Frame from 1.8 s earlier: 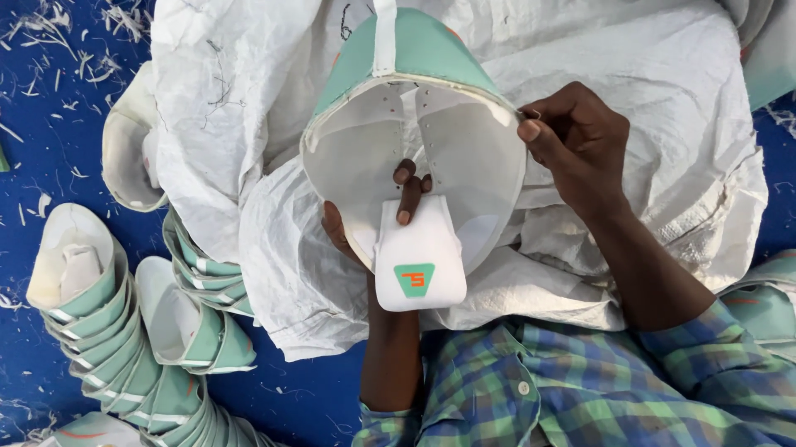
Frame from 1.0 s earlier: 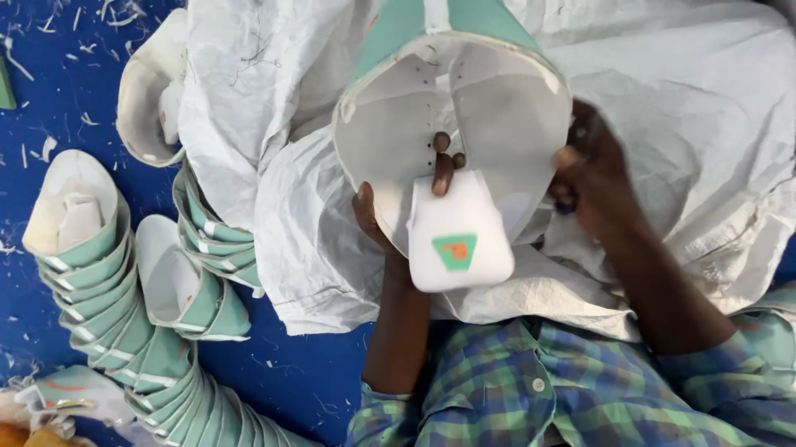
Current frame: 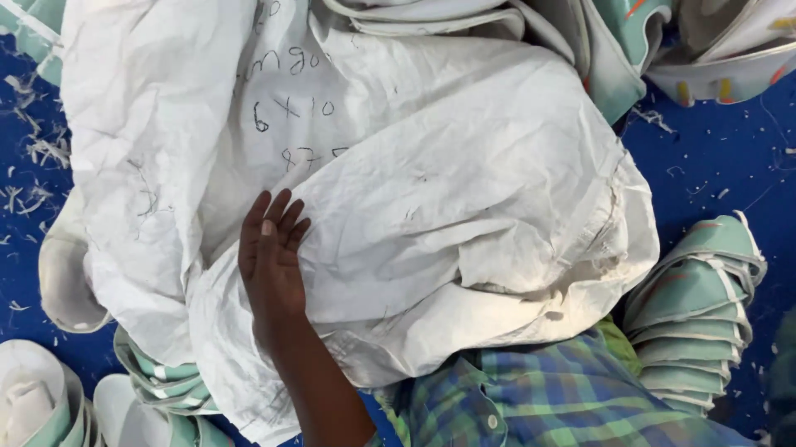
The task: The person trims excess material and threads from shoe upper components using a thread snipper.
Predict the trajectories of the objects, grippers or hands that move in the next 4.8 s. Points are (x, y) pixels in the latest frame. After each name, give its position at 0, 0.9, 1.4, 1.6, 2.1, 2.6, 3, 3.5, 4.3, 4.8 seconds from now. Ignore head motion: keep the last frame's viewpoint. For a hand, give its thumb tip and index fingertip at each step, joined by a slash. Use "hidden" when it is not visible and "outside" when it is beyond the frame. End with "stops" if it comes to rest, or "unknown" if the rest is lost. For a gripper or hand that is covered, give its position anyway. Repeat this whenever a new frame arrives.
mint and white shoe upper: hidden hidden (303, 282) (263, 296) (265, 304) (243, 325) (252, 312) (236, 298) (356, 170) (361, 219)
mint and white shoe upper: hidden hidden (270, 227) (270, 227) (269, 214) (240, 222) (320, 169) (301, 143) (292, 150) (292, 150)
dark thread snipper: hidden hidden (408, 338) (430, 301) (352, 264) (388, 262) (400, 247) (401, 246) (542, 300) (401, 209)
left hand: (267, 227)/(265, 196) (252, 253)/(264, 220) (259, 313)/(244, 271) (261, 353)/(176, 310) (267, 369)/(162, 327) (221, 403)/(142, 346) (236, 400)/(145, 352) (237, 420)/(146, 389) (339, 247)/(307, 201) (311, 282)/(248, 272)
right hand: (692, 65)/(705, 16) (553, 146)/(528, 129) (404, 333)/(382, 318) (415, 335)/(387, 292) (364, 272)/(330, 254) (371, 284)/(360, 265) (372, 222)/(374, 231) (363, 213)/(343, 210) (532, 313)/(509, 307) (396, 237)/(381, 202)

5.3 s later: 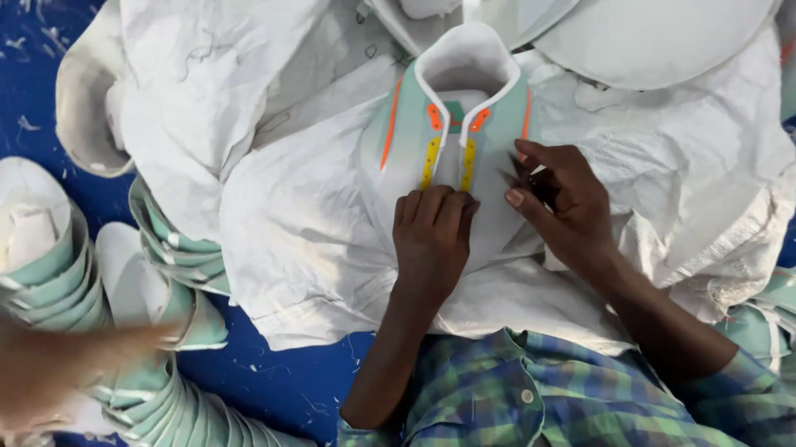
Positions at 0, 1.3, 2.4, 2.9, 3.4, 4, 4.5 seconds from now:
mint and white shoe upper: (450, 143) (458, 146) outside (498, 48) (477, 68) (467, 41) (438, 81)
dark thread snipper: (529, 181) (446, 200) (567, 55) (547, 130) (541, 114) (536, 159) (522, 123)
left hand: (476, 205)/(468, 202) (430, 215)/(432, 208) (376, 156)/(269, 74) (470, 128)/(439, 109) (378, 116)/(384, 129) (467, 122)/(456, 116) (364, 129)/(371, 117)
right hand: (517, 191)/(523, 144) (466, 212)/(449, 191) (488, 80)/(498, 23) (531, 90)/(528, 65) (500, 128)/(528, 117) (506, 153)/(525, 141) (499, 145)/(501, 93)

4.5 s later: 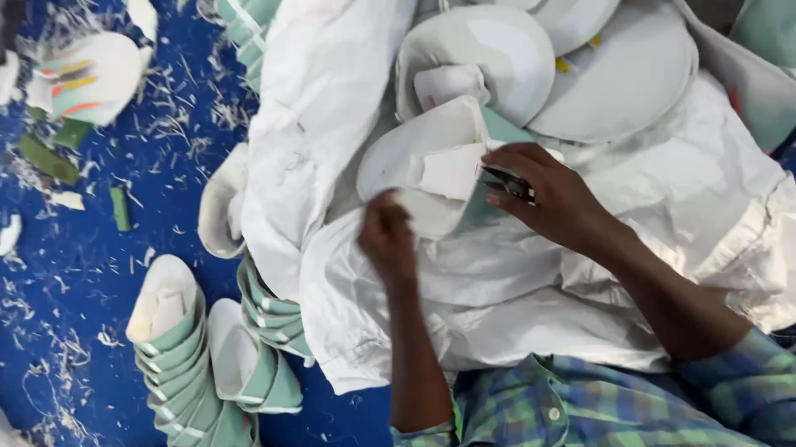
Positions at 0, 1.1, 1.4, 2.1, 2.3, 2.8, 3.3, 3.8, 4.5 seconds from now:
dark thread snipper: (510, 185) (466, 209) (461, 215) (461, 218) (460, 219) (500, 210) (501, 214) (470, 231) (545, 188)
left hand: (393, 205)/(397, 196) (446, 216)/(440, 213) (446, 224)/(446, 216) (442, 219)/(439, 225) (443, 232)/(440, 239) (403, 240)/(346, 214) (445, 231)/(446, 228) (453, 223)/(445, 234) (476, 304)/(454, 274)
right hand: (495, 204)/(489, 165) (469, 221)/(464, 196) (467, 223)/(463, 204) (464, 233)/(461, 212) (468, 227)/(469, 216) (485, 221)/(488, 196) (486, 226)/(489, 199) (470, 245)/(474, 225) (518, 198)/(533, 172)

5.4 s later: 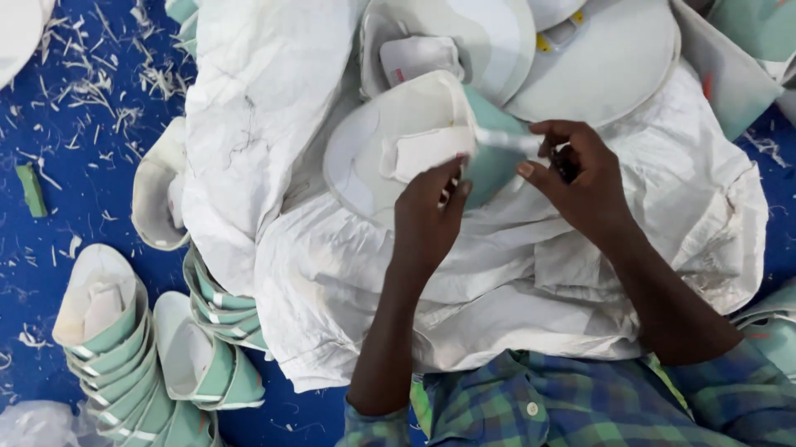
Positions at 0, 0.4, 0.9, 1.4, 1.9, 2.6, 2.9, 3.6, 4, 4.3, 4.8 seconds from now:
mint and white shoe upper: (429, 149) (432, 166) (429, 164) (428, 160) (428, 164) (428, 160) (429, 157) (435, 138) (429, 142) (426, 142) (424, 133)
dark thread snipper: (560, 161) (513, 185) (471, 205) (516, 194) (479, 210) (500, 201) (569, 170) (518, 206) (510, 208) (504, 215) (522, 183)
left hand: (470, 185)/(464, 159) (452, 214)/(446, 207) (459, 215)/(454, 210) (473, 215)/(452, 191) (456, 205)/(454, 204) (450, 207)/(443, 200) (487, 224)/(452, 178) (463, 190)/(455, 184) (383, 180)/(347, 164) (467, 192)/(456, 188) (448, 177)/(443, 198)
right hand: (520, 171)/(536, 132) (488, 200)/(490, 163) (479, 214)/(471, 194) (491, 201)/(487, 181) (480, 224)/(480, 199) (487, 210)/(480, 199) (535, 166)/(546, 132) (478, 215)/(488, 176) (469, 224)/(483, 186) (466, 231)/(479, 193) (500, 196)/(513, 143)

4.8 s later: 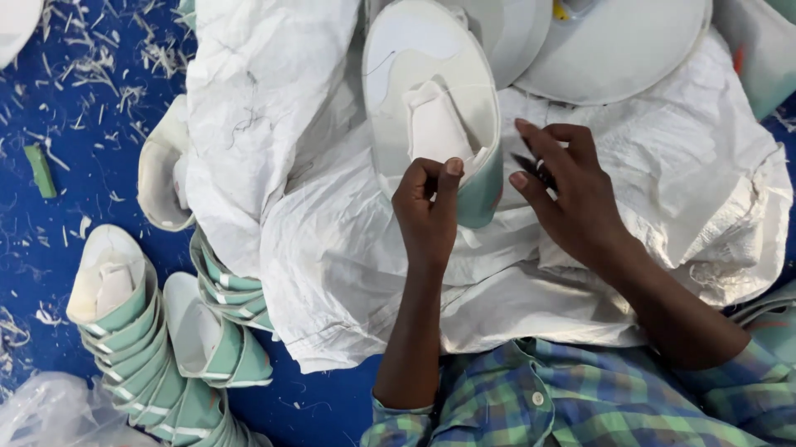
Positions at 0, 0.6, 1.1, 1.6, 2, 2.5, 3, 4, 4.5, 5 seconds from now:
mint and white shoe upper: (433, 114) (442, 111) (434, 112) (432, 110) (433, 113) (430, 123) (417, 140) (445, 140) (434, 185) (450, 196)
dark thread snipper: (535, 168) (506, 160) (505, 162) (496, 189) (549, 144) (522, 167) (563, 148) (560, 159) (566, 208) (536, 198)
left hand: (457, 161)/(452, 184) (494, 180)/(480, 194) (500, 184)/(486, 199) (474, 172)/(467, 189) (457, 176)/(461, 192) (440, 203)/(368, 157) (350, 194)/(352, 159) (355, 178)/(371, 155) (285, 198)/(329, 143) (419, 226)/(398, 203)
right hand: (511, 181)/(527, 126) (509, 169)/(509, 138) (507, 172)/(509, 144) (498, 204)/(494, 171) (528, 160)/(544, 131) (505, 176)/(495, 144) (535, 148)/(529, 144) (557, 119)/(547, 137) (531, 189)/(519, 191) (522, 217)/(512, 181)

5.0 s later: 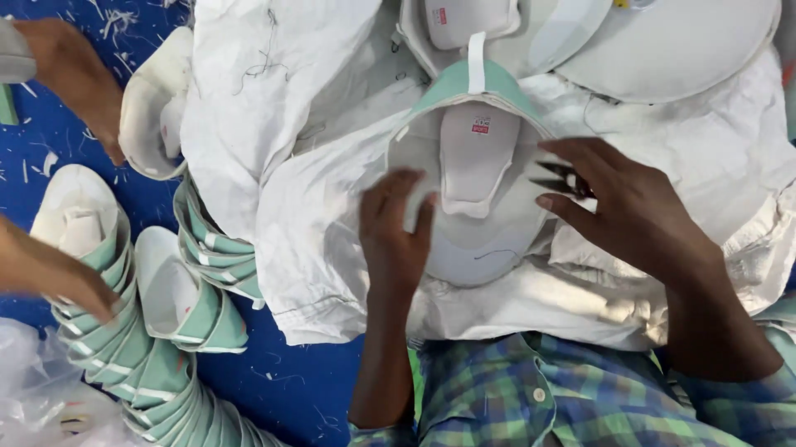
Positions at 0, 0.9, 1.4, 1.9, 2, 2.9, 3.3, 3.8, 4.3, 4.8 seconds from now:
dark thread snipper: (566, 180) (489, 209) (488, 210) (479, 203) (471, 203) (565, 167) (559, 179) (523, 241) (575, 202) (567, 181)
left hand: (432, 197)/(413, 168) (470, 225)/(471, 219) (467, 217)/(466, 214) (434, 204)/(429, 177) (434, 206)/(434, 189) (503, 261)/(509, 251) (481, 240)/(482, 232) (320, 197)/(287, 181) (522, 259)/(506, 248) (424, 187)/(425, 191)
right hand: (547, 198)/(543, 158) (510, 222)/(483, 205) (514, 221)/(492, 206) (490, 211)/(480, 195) (485, 213)/(472, 196) (547, 176)/(555, 147) (541, 185)/(549, 154) (522, 252)/(512, 222) (535, 212)/(545, 195) (533, 206)/(540, 150)

